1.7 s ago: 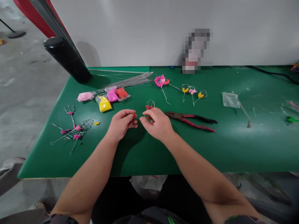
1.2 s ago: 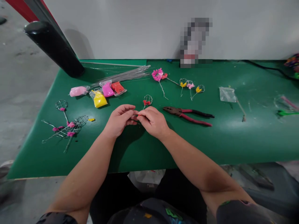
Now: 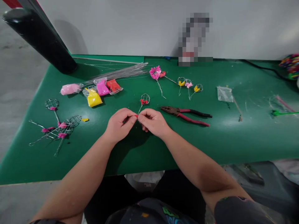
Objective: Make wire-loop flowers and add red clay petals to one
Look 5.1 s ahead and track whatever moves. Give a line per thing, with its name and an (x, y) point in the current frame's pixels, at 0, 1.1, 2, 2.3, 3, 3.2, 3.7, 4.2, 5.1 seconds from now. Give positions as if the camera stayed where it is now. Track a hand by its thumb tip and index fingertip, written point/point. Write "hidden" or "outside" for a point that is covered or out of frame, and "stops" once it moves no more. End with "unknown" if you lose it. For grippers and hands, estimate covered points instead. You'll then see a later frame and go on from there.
small red clay piece: (137, 116) (136, 122) hidden hidden hidden hidden (142, 135) (142, 133) hidden
left hand: (135, 117)/(137, 120) (137, 121)/(135, 123) (123, 108)/(125, 109) (123, 109)/(126, 109) (125, 109)/(128, 109) stops
right hand: (136, 117)/(139, 121) (136, 122)/(141, 124) (134, 146)/(131, 131) (134, 149)/(135, 130) (135, 153)/(134, 133) (132, 150)/(131, 130) (139, 140)/(144, 135) (143, 136)/(143, 130) (137, 152)/(138, 131)

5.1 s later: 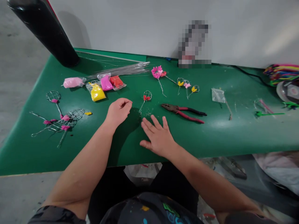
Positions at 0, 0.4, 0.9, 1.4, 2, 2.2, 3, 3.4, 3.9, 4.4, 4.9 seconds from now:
left hand: (130, 105)/(132, 105) (130, 105)/(132, 105) (130, 105)/(132, 105) (130, 105)/(132, 105) (131, 107)/(133, 107) (130, 107)/(133, 107) (131, 107)/(133, 107) (139, 124)/(138, 126) (136, 125)/(136, 127) (136, 120)/(137, 122) (136, 117)/(137, 118)
right hand: (140, 145)/(140, 126) (139, 144)/(140, 124) (142, 144)/(143, 129) (141, 144)/(140, 130) (141, 142)/(139, 130) (143, 145)/(140, 132) (140, 143)/(139, 129) (141, 145)/(139, 129) (141, 143)/(139, 129) (144, 144)/(140, 131) (145, 134)/(141, 126)

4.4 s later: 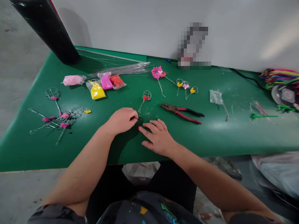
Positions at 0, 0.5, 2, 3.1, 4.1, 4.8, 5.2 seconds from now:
right hand: (142, 143)/(139, 130) (143, 133)/(140, 125) (139, 147)/(139, 129) (137, 147)/(139, 131) (138, 142)/(139, 129) (139, 146)/(137, 131) (139, 146)/(139, 130)

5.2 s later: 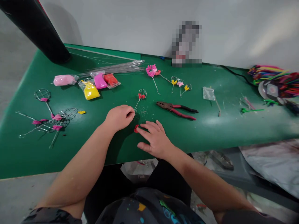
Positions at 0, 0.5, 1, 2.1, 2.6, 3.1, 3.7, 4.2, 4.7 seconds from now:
right hand: (137, 145)/(136, 129) (134, 143)/(134, 130) (135, 139)/(134, 128) (135, 136)/(135, 126) (133, 139)/(135, 127) (133, 141)/(135, 128) (133, 143)/(136, 127) (132, 146)/(133, 132) (136, 133)/(135, 131)

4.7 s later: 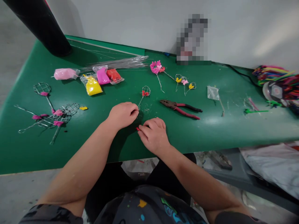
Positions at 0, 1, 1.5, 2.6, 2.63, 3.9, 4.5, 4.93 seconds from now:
small red clay piece: (138, 129) (142, 110) (142, 110) (142, 111) (142, 111) hidden hidden hidden
left hand: (136, 112)/(136, 113) (137, 112)/(139, 111) (138, 111)/(139, 112) (138, 113)/(138, 114) (139, 113)/(139, 113) (134, 101)/(133, 108) (121, 107)/(127, 102) (130, 125)/(128, 112)
right hand: (139, 131)/(138, 128) (146, 110)/(143, 112) (144, 112)/(143, 110) (144, 113)/(142, 116) (143, 113)/(142, 117) (146, 111)/(142, 113) stops

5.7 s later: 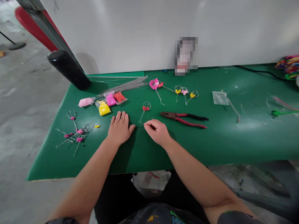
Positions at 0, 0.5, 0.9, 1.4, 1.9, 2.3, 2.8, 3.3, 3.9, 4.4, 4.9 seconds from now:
small red clay piece: hidden (126, 127) (125, 127) (123, 127) (125, 132) (124, 132) (124, 132) hidden hidden (121, 132) (121, 133)
left hand: (133, 128)/(126, 117) (122, 134)/(125, 123) (120, 128)/(124, 121) (120, 127)/(125, 124) (123, 131)/(125, 130) (121, 132)/(124, 128) (121, 132)/(122, 133) (115, 131)/(117, 133) (113, 131)/(115, 132) stops
right hand: (146, 125)/(143, 129) (145, 125)/(144, 128) (146, 126)/(143, 129) (145, 125)/(143, 128) (145, 126)/(143, 129) (140, 133)/(137, 134) (126, 141)/(124, 134) (119, 143)/(119, 129) (115, 153)/(118, 133) (123, 142)/(124, 132) (121, 139)/(121, 132)

